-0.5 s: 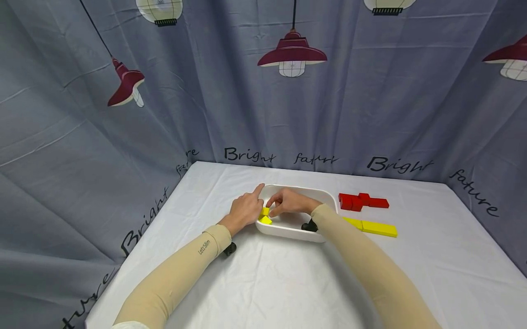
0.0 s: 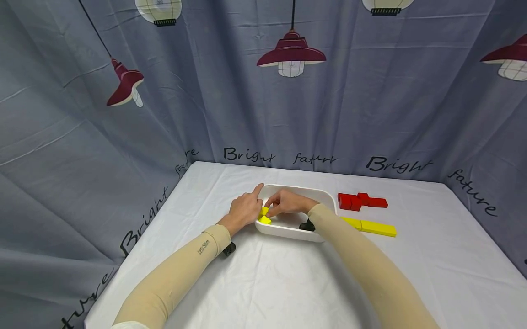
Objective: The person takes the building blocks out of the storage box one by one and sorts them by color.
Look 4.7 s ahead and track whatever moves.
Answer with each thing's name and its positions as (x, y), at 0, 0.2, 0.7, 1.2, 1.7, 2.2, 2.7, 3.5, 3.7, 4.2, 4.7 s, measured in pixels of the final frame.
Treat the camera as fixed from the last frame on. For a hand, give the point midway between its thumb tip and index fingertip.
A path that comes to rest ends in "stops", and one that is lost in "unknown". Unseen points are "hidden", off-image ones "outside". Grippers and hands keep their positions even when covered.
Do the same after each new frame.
yellow cube block: (265, 211) (265, 211) (265, 211) (273, 209) (287, 206) (305, 208) (323, 210) (357, 221) (363, 224) (366, 229) (364, 233)
right hand: (272, 213) (272, 213) (274, 214) (281, 208) (296, 206) (314, 207) (333, 210) (367, 220) (371, 224) (374, 230) (373, 232)

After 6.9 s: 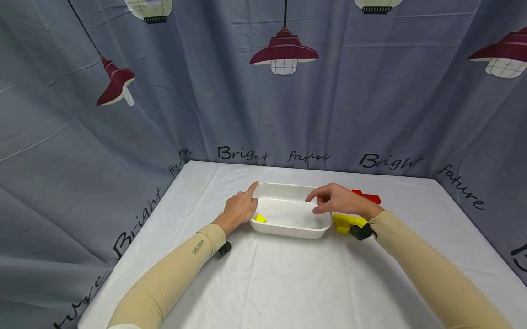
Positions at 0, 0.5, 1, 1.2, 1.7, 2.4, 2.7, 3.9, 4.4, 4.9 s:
yellow cube block: (260, 219) (260, 219) (260, 219) (260, 219) (260, 219) (260, 219) (260, 219) (261, 218) (269, 213) (282, 206)
right hand: (317, 208) (302, 202) (293, 202) (289, 204) (278, 209) (273, 214) (270, 217) (270, 218) (278, 211) (291, 204)

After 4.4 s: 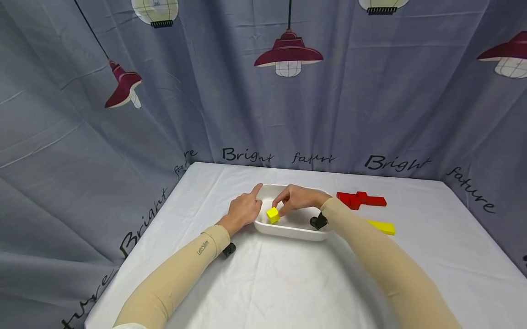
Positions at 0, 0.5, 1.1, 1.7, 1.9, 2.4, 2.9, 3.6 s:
yellow cube block: (273, 215) (286, 208) (308, 204) (335, 211) (345, 214) (364, 221) (377, 228) (383, 234)
right hand: (282, 213) (295, 205) (317, 203) (344, 209) (356, 212) (375, 219) (387, 226) (393, 234)

